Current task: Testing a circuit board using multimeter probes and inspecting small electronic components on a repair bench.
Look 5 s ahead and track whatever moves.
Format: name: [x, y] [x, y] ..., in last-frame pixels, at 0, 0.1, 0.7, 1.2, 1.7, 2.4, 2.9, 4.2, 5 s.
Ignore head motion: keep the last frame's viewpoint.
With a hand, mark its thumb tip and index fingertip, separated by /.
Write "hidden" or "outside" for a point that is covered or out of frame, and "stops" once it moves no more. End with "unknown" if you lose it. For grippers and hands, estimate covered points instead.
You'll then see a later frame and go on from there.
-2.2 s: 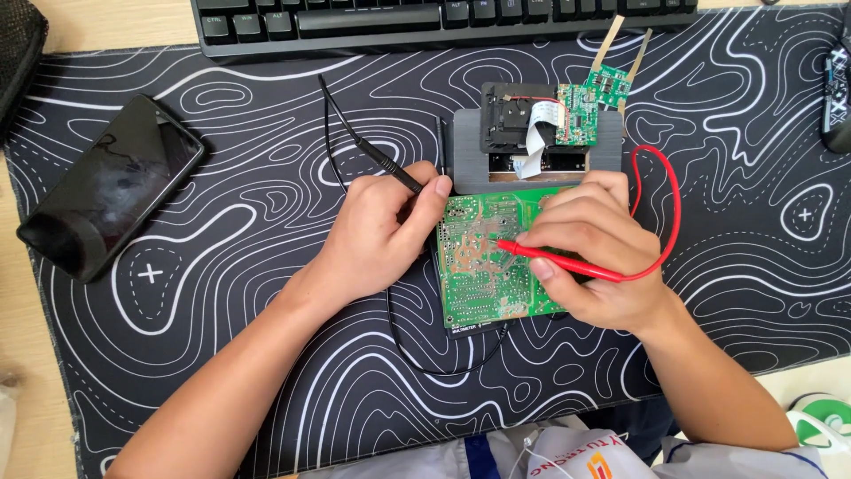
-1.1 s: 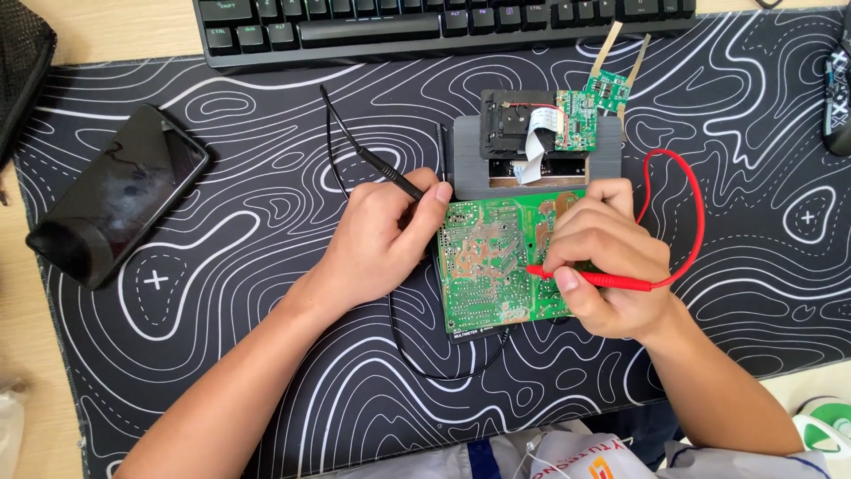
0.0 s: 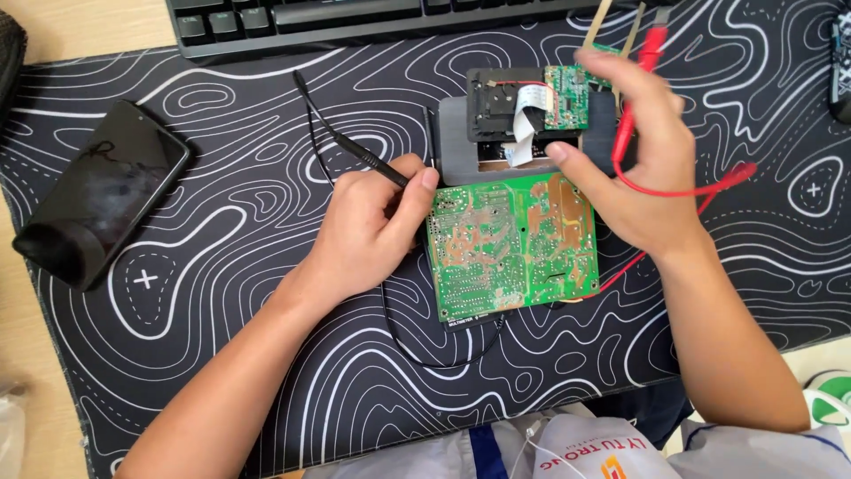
red multimeter probe: [636, 96] [627, 96] [672, 116] [664, 113] [664, 116] [671, 121] [657, 117] [681, 126] [690, 156]
black multimeter probe: [380, 166] [378, 166] [376, 166] [375, 167] [373, 169] [372, 167] [372, 166] [346, 145] [428, 92]
black battery holder cover with attached circuit board: [527, 102] [517, 113] [541, 116] [546, 101] [545, 106] [550, 107] [545, 109] [565, 138] [538, 147]
gray casing panel with rectangular cutout: [525, 144] [525, 144] [525, 144] [525, 144] [525, 144] [525, 144] [525, 144] [528, 132] [531, 112]
left hand: [430, 176]/[393, 221] [430, 176]/[393, 219] [432, 175]/[404, 239] [430, 174]/[409, 245] [431, 174]/[411, 243] [431, 175]/[411, 244] [430, 176]/[410, 245] [405, 140]/[435, 169] [477, 111]/[482, 136]
right hand: [553, 145]/[588, 64] [550, 150]/[574, 83] [561, 159]/[608, 111] [571, 138]/[607, 94] [569, 141]/[606, 100] [572, 142]/[615, 96] [577, 137]/[601, 89] [597, 151]/[631, 119] [595, 161]/[600, 178]

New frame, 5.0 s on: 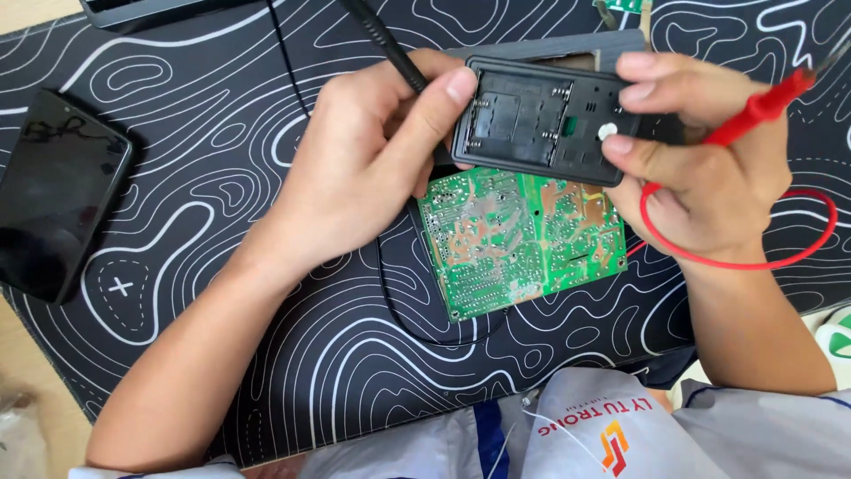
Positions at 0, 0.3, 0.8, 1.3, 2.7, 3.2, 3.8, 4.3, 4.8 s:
red multimeter probe: [745, 120] [698, 109] [753, 95] [660, 69] [678, 86] hidden hidden [749, 18] outside
black multimeter probe: [399, 60] [374, 65] [370, 103] [379, 130] [397, 165] [381, 150] [376, 149] [380, 148] [354, 102]
black battery holder cover with attached circuit board: [545, 120] [521, 113] [522, 116] [530, 122] [540, 125] [538, 125] [534, 122] [542, 120] [527, 117]
small green circuit board with metal strips: [625, 5] [625, 5] [625, 5] [625, 5] [625, 5] [625, 5] [625, 5] [670, 5] [767, 7]
left hand: [463, 84]/[474, 109] [449, 91]/[454, 109] [443, 107]/[447, 121] [448, 117]/[460, 98] [460, 130]/[469, 102] [456, 125]/[463, 101] [454, 125]/[459, 102] [461, 130]/[459, 105] [426, 97]/[418, 107]
right hand: [617, 126]/[623, 150] [599, 123]/[594, 125] [640, 188]/[668, 71] [577, 138]/[593, 73] [592, 127]/[629, 57] unknown

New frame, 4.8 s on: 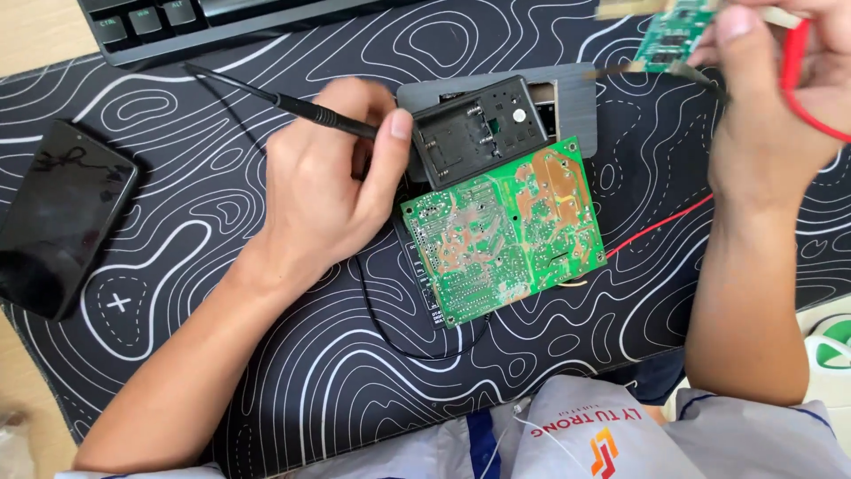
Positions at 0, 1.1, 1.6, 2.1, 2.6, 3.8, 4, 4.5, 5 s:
red multimeter probe: [795, 47] [630, 113] [630, 122] [639, 121] [573, 123] [645, 134] [655, 132] [623, 142] [648, 134]
black multimeter probe: [332, 120] [434, 194] [462, 223] [447, 196] [423, 136] [421, 152] [422, 153] [445, 169] [449, 172]
small green circuit board with metal strips: [674, 36] [522, 194] [533, 196] [533, 183] [490, 165] [482, 156] [483, 157] [489, 165] [492, 172]
left hand: [396, 114]/[391, 124] [484, 220]/[484, 194] [488, 253]/[485, 220] [490, 230]/[486, 214] [465, 176]/[447, 205] [459, 170]/[441, 195] [458, 170]/[439, 196] [464, 181]/[432, 209] [468, 184]/[445, 214]
right hand: [736, 8]/[751, 9] [551, 182]/[590, 162] [560, 184]/[599, 158] [557, 175]/[602, 155] [543, 199]/[534, 119] [583, 182]/[592, 140] [589, 167]/[610, 135] [554, 191]/[557, 170] [559, 180]/[593, 145]

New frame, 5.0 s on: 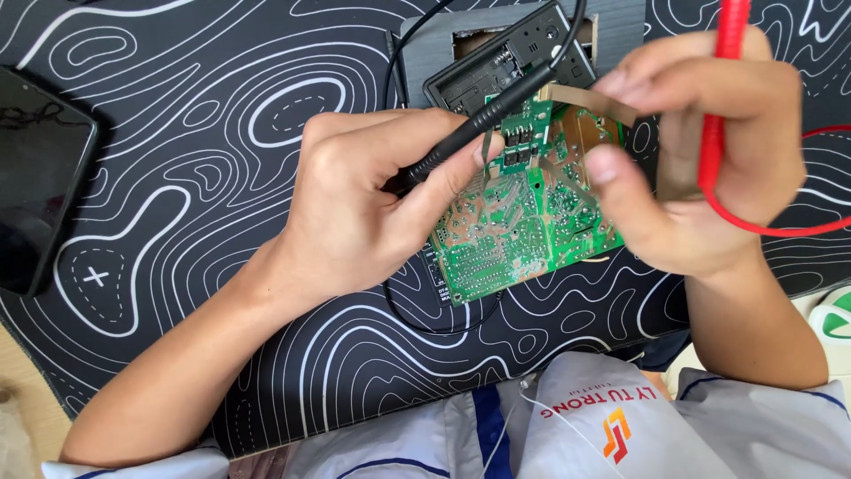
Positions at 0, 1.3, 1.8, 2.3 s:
red multimeter probe: [722, 82] hidden hidden [822, 12]
black multimeter probe: [468, 130] [315, 14] [318, 14] [342, 20]
small green circuit board with metal strips: [523, 130] hidden hidden [611, 20]
left hand: [492, 145]/[462, 182] [323, 22]/[368, 48] [323, 12]/[375, 28] [360, 54]/[383, 62]

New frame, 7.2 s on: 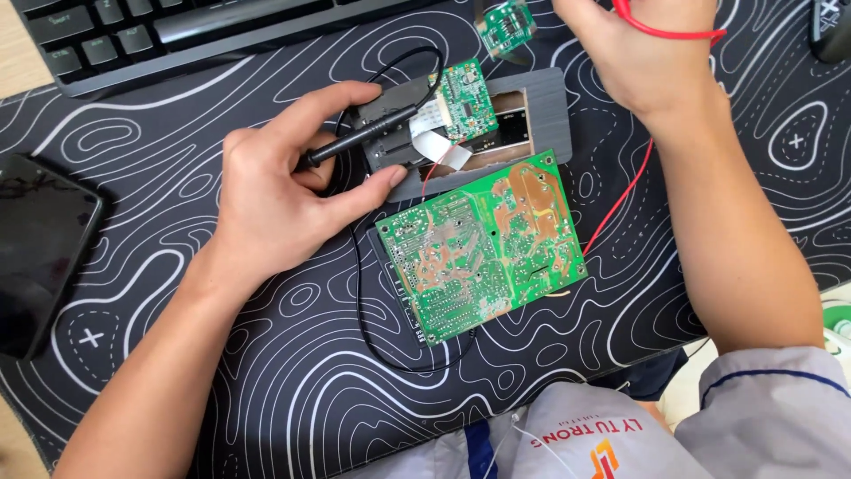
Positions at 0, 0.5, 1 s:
small green circuit board with metal strips: [507, 28] [507, 28] [483, 14]

